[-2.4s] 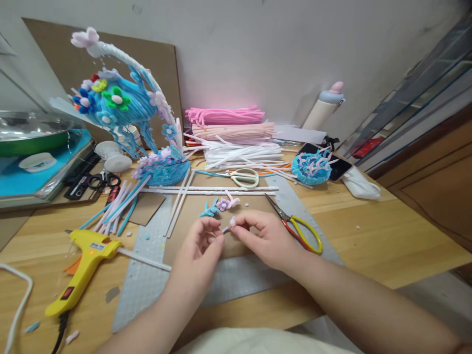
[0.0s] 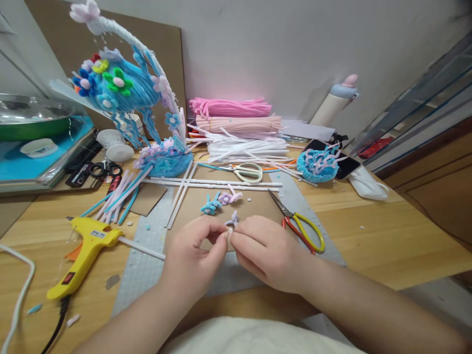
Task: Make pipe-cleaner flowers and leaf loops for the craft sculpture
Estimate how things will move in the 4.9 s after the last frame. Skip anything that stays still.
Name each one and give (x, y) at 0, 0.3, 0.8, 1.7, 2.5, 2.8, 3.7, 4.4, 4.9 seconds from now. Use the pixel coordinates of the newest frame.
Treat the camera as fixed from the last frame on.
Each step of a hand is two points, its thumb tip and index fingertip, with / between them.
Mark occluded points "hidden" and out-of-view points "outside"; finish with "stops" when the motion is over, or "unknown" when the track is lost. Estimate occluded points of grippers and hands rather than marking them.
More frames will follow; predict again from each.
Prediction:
left hand: (223, 234)/(229, 237) (227, 241)/(234, 245) (225, 236)/(230, 240) (229, 225)/(224, 230) (235, 236)/(235, 240) (225, 235)/(231, 235) (226, 231)/(230, 228) (226, 232)/(231, 232) (226, 241)/(236, 239)
right hand: (237, 247)/(234, 252) (240, 232)/(237, 240) (240, 246)/(237, 252) (239, 241)/(238, 247) (241, 234)/(237, 238) (232, 231)/(232, 234) (232, 231)/(231, 228) (233, 231)/(232, 231) (235, 236)/(234, 233)

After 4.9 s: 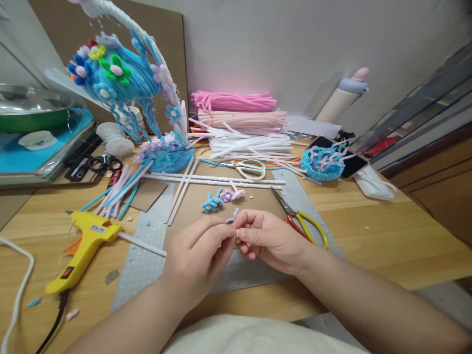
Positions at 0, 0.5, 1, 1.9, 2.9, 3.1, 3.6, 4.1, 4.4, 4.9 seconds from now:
left hand: (228, 239)/(238, 238) (228, 238)/(239, 234) (231, 241)/(242, 239) (232, 250)/(242, 252) (233, 239)/(236, 244) (230, 242)/(232, 249) (233, 244)/(230, 256) (237, 229)/(233, 243) (237, 228)/(238, 222) (238, 229)/(239, 230)
right hand: (237, 234)/(236, 231) (238, 233)/(239, 234) (239, 236)/(241, 242) (242, 250)/(250, 251) (236, 235)/(243, 243) (234, 238)/(243, 243) (246, 244)/(244, 256) (242, 235)/(240, 243) (235, 229)/(238, 239) (233, 224)/(238, 241)

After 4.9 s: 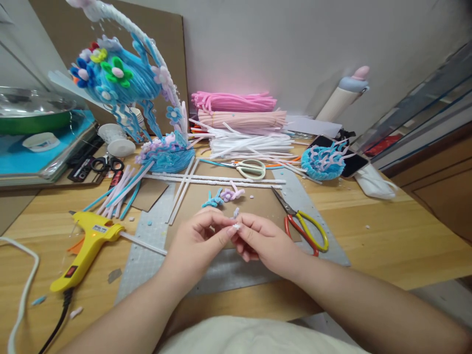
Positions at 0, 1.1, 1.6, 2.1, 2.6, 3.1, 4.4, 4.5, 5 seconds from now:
small white pipe-cleaner piece: (237, 227) (248, 252) (244, 246) (247, 256) (276, 252) (294, 238) hidden hidden hidden
red and yellow handled scissors: (299, 218) (308, 226) (290, 288) (300, 295) (309, 303) (332, 270) (294, 219) stops
left hand: (238, 228)/(238, 229) (251, 255)/(242, 255) (246, 248)/(241, 253) (252, 263)/(246, 260) (280, 256)/(268, 267) (301, 241)/(288, 248) (184, 278)/(191, 286) (186, 278)/(193, 286) (184, 282)/(188, 288)
right hand: (233, 223)/(238, 240) (311, 241)/(313, 233) (267, 331)/(280, 283) unknown

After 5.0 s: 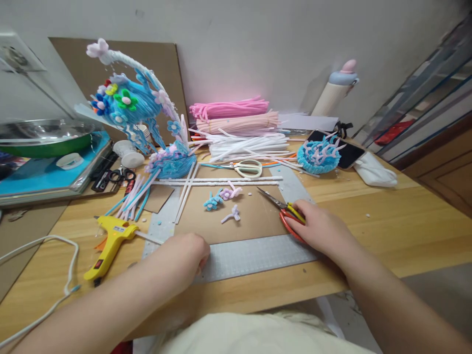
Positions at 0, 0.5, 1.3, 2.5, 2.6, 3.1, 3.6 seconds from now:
small white pipe-cleaner piece: hidden hidden hidden (217, 245) (224, 229) (230, 225) (228, 226)
red and yellow handled scissors: (288, 211) (288, 213) (297, 206) stops
left hand: (190, 270)/(195, 276) (191, 270)/(197, 269) (192, 268)/(200, 267) (219, 243)/(214, 249) (227, 229)/(221, 236) (230, 222)/(232, 232) (232, 226)/(230, 234)
right hand: (287, 216)/(296, 220) (287, 217)/(295, 219) (298, 210)/(301, 203) (234, 226)/(227, 228) (236, 229)/(230, 228) stops

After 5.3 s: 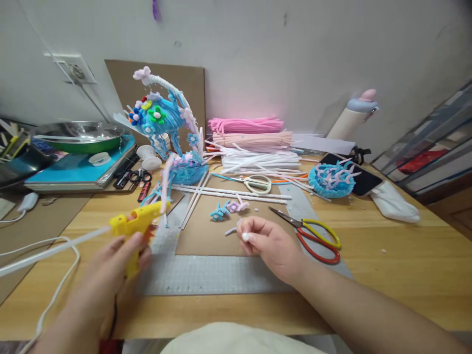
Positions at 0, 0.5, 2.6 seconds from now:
small white pipe-cleaner piece: (246, 237) (251, 222) (167, 231)
yellow hot glue gun: hidden (161, 251) (93, 243)
blue pipe-cleaner stem: hidden (215, 236) (154, 245)
pale pink pipe-cleaner stem: hidden (213, 231) (151, 231)
right hand: (244, 237)/(248, 240) (246, 223)/(249, 228) (164, 230)/(168, 232)

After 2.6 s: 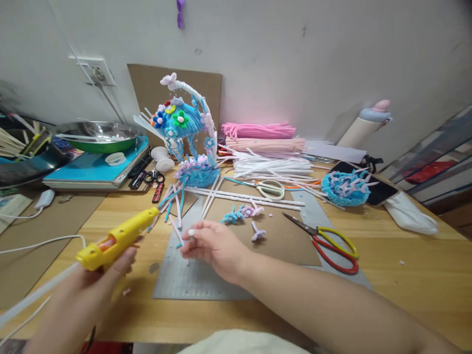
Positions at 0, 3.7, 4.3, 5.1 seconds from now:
small white pipe-cleaner piece: (191, 232) (296, 205) (281, 218) (273, 227)
yellow hot glue gun: (118, 242) hidden (142, 218) (142, 218)
lavender pipe-cleaner flower: (257, 233) (257, 233) (258, 227) (270, 224)
blue pipe-cleaner stem: (179, 246) (212, 225) stops
right hand: (190, 231)/(192, 233) (297, 204)/(297, 209) (279, 218)/(282, 223) (279, 230)/(277, 232)

